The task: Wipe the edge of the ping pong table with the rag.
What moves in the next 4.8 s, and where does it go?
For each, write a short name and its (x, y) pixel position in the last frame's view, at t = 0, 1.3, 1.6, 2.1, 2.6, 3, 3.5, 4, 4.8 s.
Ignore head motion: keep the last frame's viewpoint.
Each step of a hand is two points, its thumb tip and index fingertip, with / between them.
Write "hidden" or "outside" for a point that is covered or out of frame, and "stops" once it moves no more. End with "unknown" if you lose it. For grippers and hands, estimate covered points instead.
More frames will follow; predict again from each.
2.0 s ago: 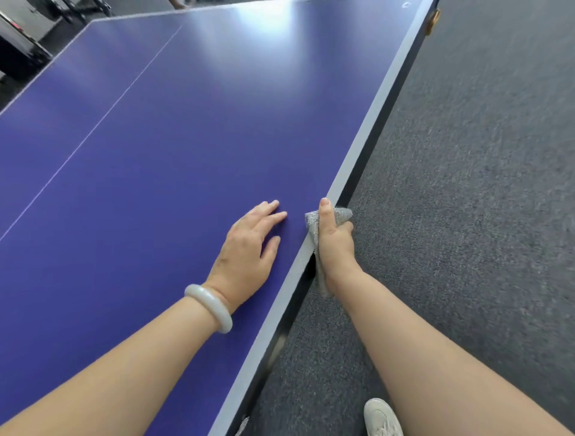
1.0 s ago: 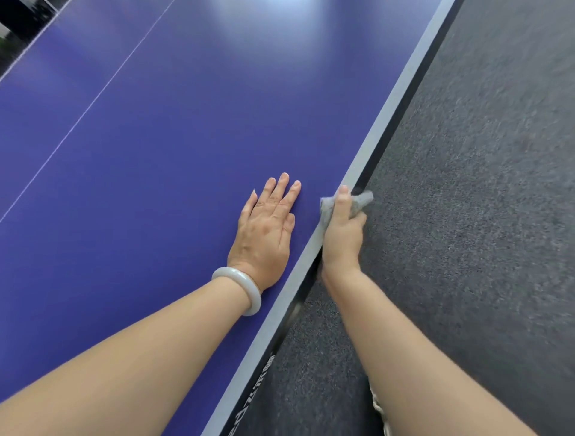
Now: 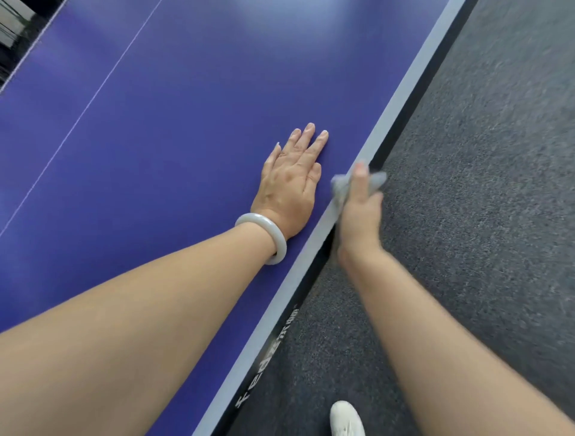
gray cleaning rag: (347, 189) (306, 253) (276, 325) (247, 365) (231, 396) (240, 376) (240, 390) (228, 397) outside
left hand: (310, 162)/(320, 130) (197, 353)/(205, 309) (198, 352)/(207, 309) (195, 357)/(206, 309) (193, 356)/(205, 310) (176, 363)/(193, 333) outside/(149, 405) outside/(149, 406) outside/(143, 408)
right hand: (353, 163)/(353, 182) (311, 229)/(325, 240) (263, 308)/(283, 312) (219, 358)/(286, 331) (207, 384)/(271, 359) (214, 374)/(260, 352) (214, 390)/(249, 370) (202, 399)/(256, 381) outside

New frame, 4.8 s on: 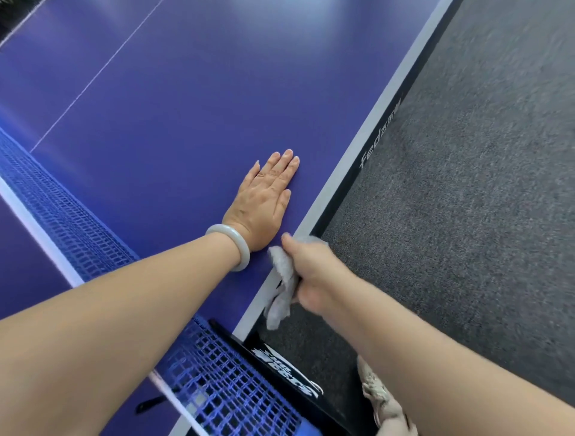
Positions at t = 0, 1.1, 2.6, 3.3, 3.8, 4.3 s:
gray cleaning rag: (282, 279) (324, 199) (364, 135) (421, 45) (446, 1) outside
left hand: (283, 187)/(292, 155) (282, 189)/(292, 159) (359, 76)/(363, 59) (412, 12)/outside (409, 16)/outside (409, 18)/(404, 5)
right hand: (280, 236)/(275, 246) (349, 145)/(326, 166) (373, 114)/(382, 129) (442, 22)/(434, 47) outside/(458, 3) outside

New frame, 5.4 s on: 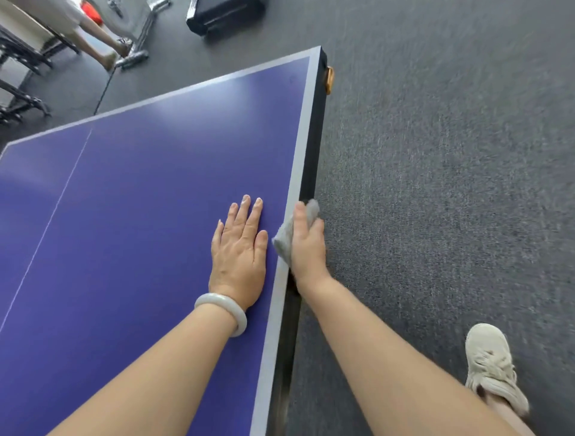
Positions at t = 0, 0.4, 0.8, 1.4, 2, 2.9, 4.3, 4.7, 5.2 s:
gray cleaning rag: (290, 232) (294, 248) (297, 221) (310, 168) (311, 137) (318, 139) (304, 38) (263, 78) (253, 80)
left hand: (261, 231)/(257, 199) (259, 231)/(255, 201) (262, 231)/(257, 201) (262, 187)/(258, 179) (288, 98)/(283, 80) (288, 100)/(281, 82) (241, 74)/(225, 73) (239, 83)/(222, 78) (238, 94)/(222, 82)
right hand: (297, 206)/(301, 215) (306, 223)/(307, 218) (305, 195)/(298, 211) (321, 142)/(308, 164) (318, 106)/(314, 122) (315, 103)/(318, 99) (292, 33)/(286, 45) (257, 67)/(250, 78) (252, 75)/(241, 82)

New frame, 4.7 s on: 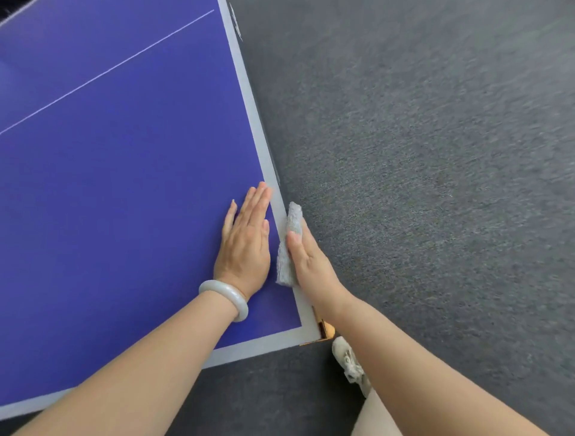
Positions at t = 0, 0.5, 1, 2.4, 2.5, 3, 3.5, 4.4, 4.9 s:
gray cleaning rag: (289, 243) (284, 229) (280, 207) (297, 271) (295, 267) (292, 240) (287, 226) (269, 157) (268, 165)
left hand: (259, 222)/(265, 188) (251, 226)/(261, 191) (254, 224)/(262, 191) (251, 224)/(261, 194) (252, 224)/(261, 194) (253, 224)/(260, 195) (255, 220)/(251, 196) (227, 144)/(217, 128) (227, 145)/(218, 131)
right hand: (290, 235)/(297, 213) (281, 230)/(289, 202) (275, 208)/(282, 183) (288, 282)/(296, 241) (288, 271)/(301, 231) (285, 236)/(292, 219) (279, 222)/(283, 214) (259, 152)/(271, 155) (257, 162)/(272, 161)

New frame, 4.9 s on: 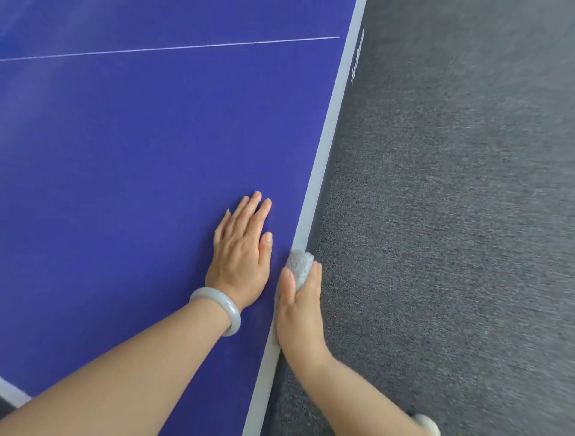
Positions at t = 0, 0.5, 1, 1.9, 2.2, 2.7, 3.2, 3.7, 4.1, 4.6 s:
gray cleaning rag: (297, 271) (297, 281) (322, 177) (330, 153) (345, 82) (353, 36) (352, 27) (334, 108) (327, 159) (330, 131)
left hand: (263, 232)/(265, 201) (263, 232)/(265, 201) (267, 233)/(265, 202) (305, 119)/(303, 98) (306, 119)/(303, 98) (307, 117)/(302, 100) (305, 117)/(300, 101) (308, 115)/(301, 97) (303, 117)/(303, 97) (298, 117)/(302, 96)
right hand: (284, 271)/(307, 259) (288, 278)/(308, 261) (311, 167)/(314, 179) (323, 133)/(319, 150) (344, 65)/(342, 87) (343, 26)/(360, 43) (346, 8)/(361, 43) (329, 89)/(339, 110) (318, 145)/(318, 159) (321, 118)/(324, 140)

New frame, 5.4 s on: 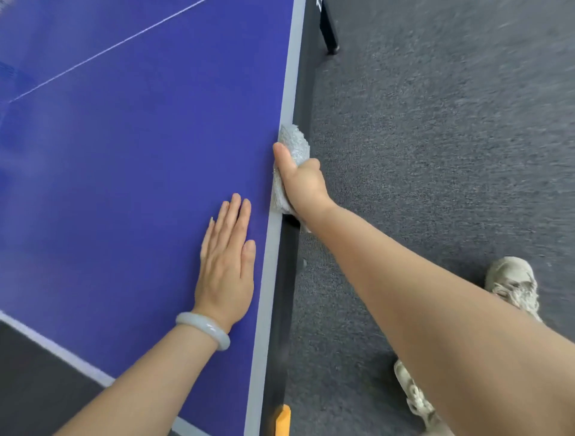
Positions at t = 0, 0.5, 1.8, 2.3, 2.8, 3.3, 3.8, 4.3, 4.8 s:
gray cleaning rag: (291, 155) (283, 242) (272, 328) (279, 262) (276, 269) (289, 139) (299, 62) (303, 41) outside
left hand: (247, 239)/(246, 202) (242, 239)/(242, 204) (242, 239)/(241, 205) (242, 241)/(242, 205) (244, 242)/(243, 206) (255, 142)/(258, 130) (269, 39)/(268, 14) (271, 39)/(268, 17) (269, 24)/(273, 19)
right hand: (276, 142)/(291, 166) (265, 235)/(281, 241) (247, 333)/(300, 294) (262, 257)/(285, 243) (258, 265)/(277, 241) (276, 125)/(288, 139) (289, 33)/(299, 67) (292, 16)/(298, 45) outside/(306, 4)

